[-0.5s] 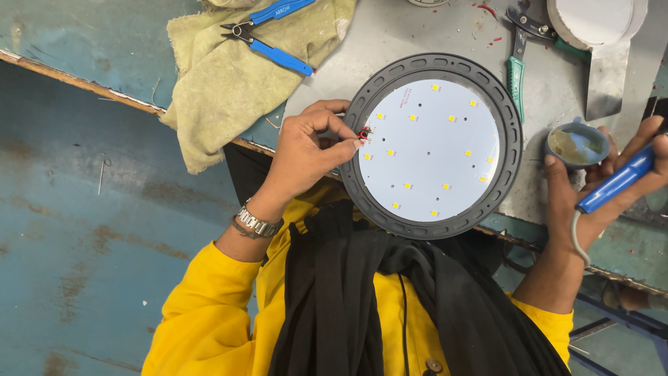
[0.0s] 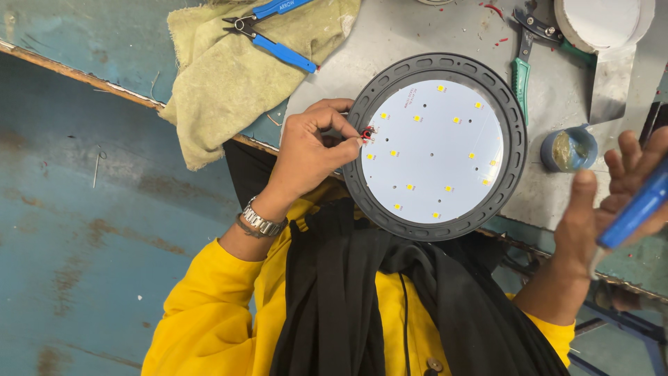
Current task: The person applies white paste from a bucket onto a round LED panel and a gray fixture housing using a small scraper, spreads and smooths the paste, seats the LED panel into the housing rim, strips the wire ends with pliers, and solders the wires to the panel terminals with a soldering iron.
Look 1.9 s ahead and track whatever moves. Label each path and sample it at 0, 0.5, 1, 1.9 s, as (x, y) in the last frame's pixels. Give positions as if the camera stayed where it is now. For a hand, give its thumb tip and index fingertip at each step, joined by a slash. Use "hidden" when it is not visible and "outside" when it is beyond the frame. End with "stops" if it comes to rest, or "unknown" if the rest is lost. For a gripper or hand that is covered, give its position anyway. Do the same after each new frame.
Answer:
blue soldering iron: (651, 195) (524, 201) (498, 192) (515, 193)
right hand: (566, 182)/(657, 170) (545, 211)/(572, 194) (500, 189)/(498, 174) (513, 180)/(507, 170)

